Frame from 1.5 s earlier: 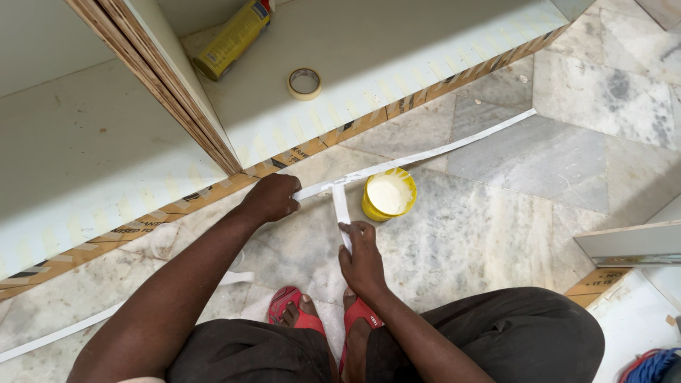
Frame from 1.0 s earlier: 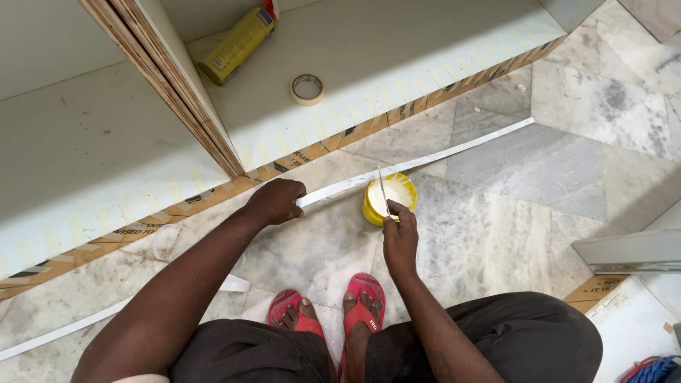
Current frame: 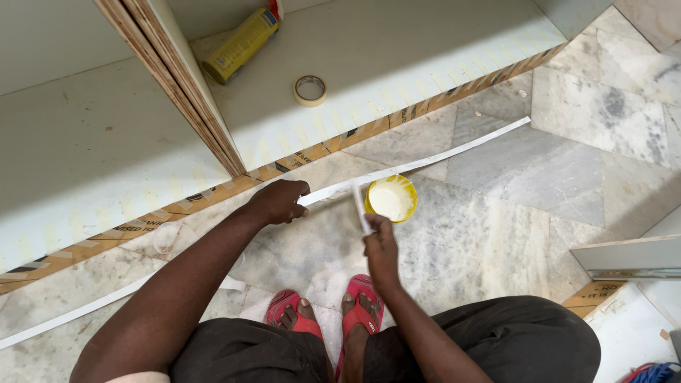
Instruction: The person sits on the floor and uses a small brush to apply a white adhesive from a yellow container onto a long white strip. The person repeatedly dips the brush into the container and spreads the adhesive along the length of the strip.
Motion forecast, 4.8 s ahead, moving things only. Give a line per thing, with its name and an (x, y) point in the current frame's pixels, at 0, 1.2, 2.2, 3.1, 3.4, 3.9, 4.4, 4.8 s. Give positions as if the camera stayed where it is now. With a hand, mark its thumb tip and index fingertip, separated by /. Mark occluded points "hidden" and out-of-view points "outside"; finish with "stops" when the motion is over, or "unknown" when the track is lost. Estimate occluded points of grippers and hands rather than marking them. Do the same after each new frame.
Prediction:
flat brown and white glue spreader: (362, 211) (357, 210) (337, 215) (360, 214) (344, 217) (347, 215) (345, 211) (331, 220)
left hand: (306, 214)/(304, 203) (296, 221)/(297, 213) (300, 219)/(304, 210) (299, 224)/(303, 214) (301, 226)/(307, 217) (298, 224)/(301, 220) stops
right hand: (367, 239)/(367, 219) (363, 228)/(364, 214) (345, 235)/(344, 223) (362, 238)/(366, 222) (351, 240)/(351, 224) (355, 240)/(356, 223) (353, 232)/(350, 219) (345, 241)/(341, 227)

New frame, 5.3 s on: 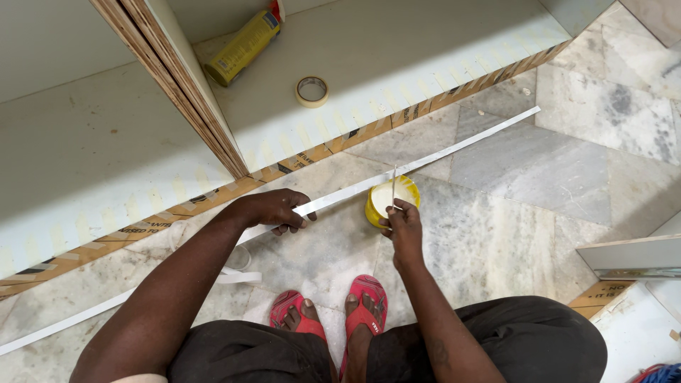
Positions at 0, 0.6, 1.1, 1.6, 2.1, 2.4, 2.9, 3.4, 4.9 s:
flat brown and white glue spreader: (394, 195) (395, 193) (377, 210) (388, 215) (365, 224) (343, 223) (372, 230) (379, 217) (329, 220)
right hand: (391, 212)/(395, 202) (394, 212)/(395, 202) (377, 220)/(377, 208) (394, 219)/(391, 212) (377, 234)/(372, 229) (356, 250)/(353, 241) (378, 239)/(373, 229) (371, 229)/(374, 212) (337, 236)/(339, 231)

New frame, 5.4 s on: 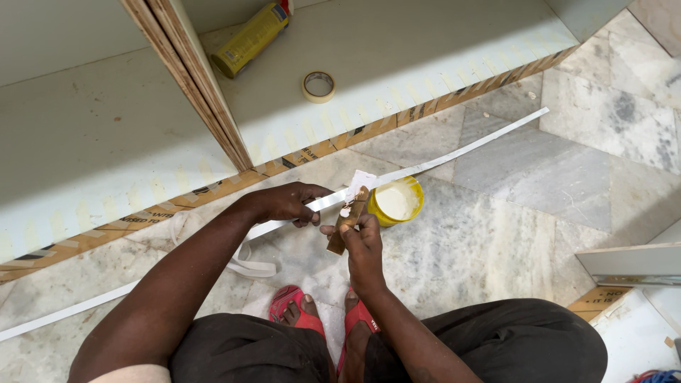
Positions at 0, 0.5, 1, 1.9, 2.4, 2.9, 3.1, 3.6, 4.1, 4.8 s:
long white edge banding strip: (338, 197) (347, 189) (345, 192) (383, 179) (385, 189) (384, 167) (382, 163) (350, 184) (355, 186) (342, 189)
flat brown and white glue spreader: (351, 212) (329, 229) (331, 233) (367, 213) (363, 200) (375, 177) (372, 176) (372, 176) (374, 180) (357, 173)
left hand: (316, 222)/(337, 199) (316, 200)/(324, 200) (321, 201)/(328, 200) (335, 213)/(338, 194) (343, 216)/(347, 191) (297, 223)/(288, 216) (302, 212)/(291, 215) (339, 203)/(326, 196) (324, 213)/(316, 203) (332, 205)/(330, 189)
right hand: (345, 227)/(347, 223) (352, 239)/(354, 234) (354, 237)/(358, 239) (353, 225)/(358, 213) (352, 216)/(351, 198) (363, 193)/(363, 172) (361, 193)/(362, 170) (362, 194)/(361, 173) (364, 195)/(364, 174) (358, 189)/(362, 166)

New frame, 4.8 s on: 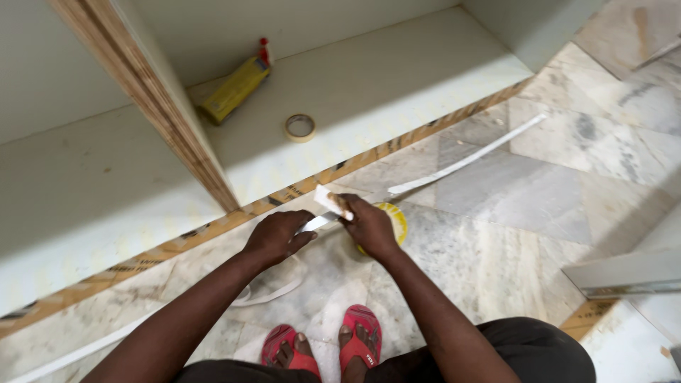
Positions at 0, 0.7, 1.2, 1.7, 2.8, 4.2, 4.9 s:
long white edge banding strip: (322, 220) (316, 223) (313, 225) (314, 225) (336, 198) stops
flat brown and white glue spreader: (336, 204) (348, 199) (350, 194) (340, 202) (413, 218) (413, 213) (363, 204)
left hand: (314, 237)/(311, 222) (245, 258)/(236, 258) outside (89, 312)/(62, 288) (302, 225)/(296, 212) (305, 223)/(299, 209) (307, 225)/(303, 212)
right hand: (338, 220)/(341, 197) (352, 213)/(355, 190) (354, 209)/(356, 186) (347, 214)/(346, 191) (427, 231)/(424, 216) (420, 232)/(425, 216) (373, 223)/(375, 204)

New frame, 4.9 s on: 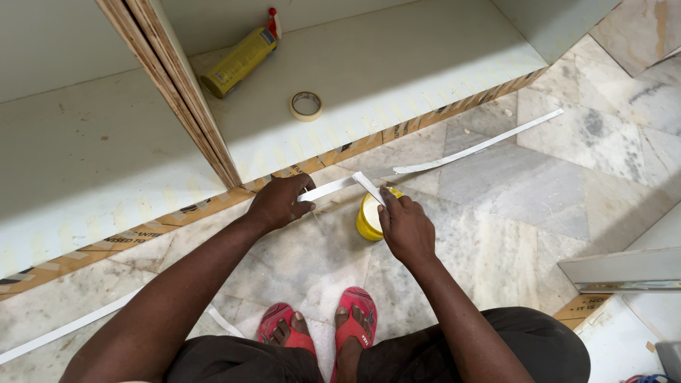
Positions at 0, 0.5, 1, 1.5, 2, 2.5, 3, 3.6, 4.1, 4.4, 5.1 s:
flat brown and white glue spreader: (371, 189) (377, 190) (390, 188) (401, 184) (401, 190) (417, 179) (353, 204) (355, 219) (421, 199) (421, 190) (421, 193)
right hand: (381, 209)/(383, 190) (386, 207)/(391, 189) (397, 204)/(402, 190) (405, 199)/(409, 189) (404, 205)/(410, 194) (416, 195)/(421, 186) (347, 224)/(362, 204) (370, 233)/(369, 222) (423, 201)/(414, 200) (423, 206)/(423, 196) (420, 204)/(416, 191)

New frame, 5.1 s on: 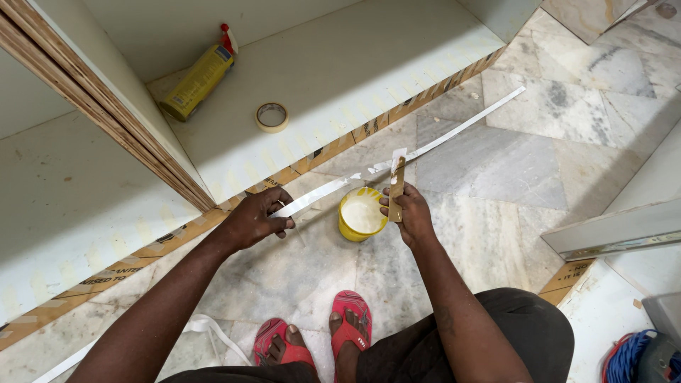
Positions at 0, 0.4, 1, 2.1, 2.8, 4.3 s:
flat brown and white glue spreader: (397, 185) (392, 184) (392, 180) (392, 173) (396, 173) (410, 177)
right hand: (397, 197)/(392, 184) (396, 202)/(394, 192) (395, 198)/(394, 187) (393, 191)/(393, 180) (397, 189)/(395, 179) (406, 191)/(408, 179)

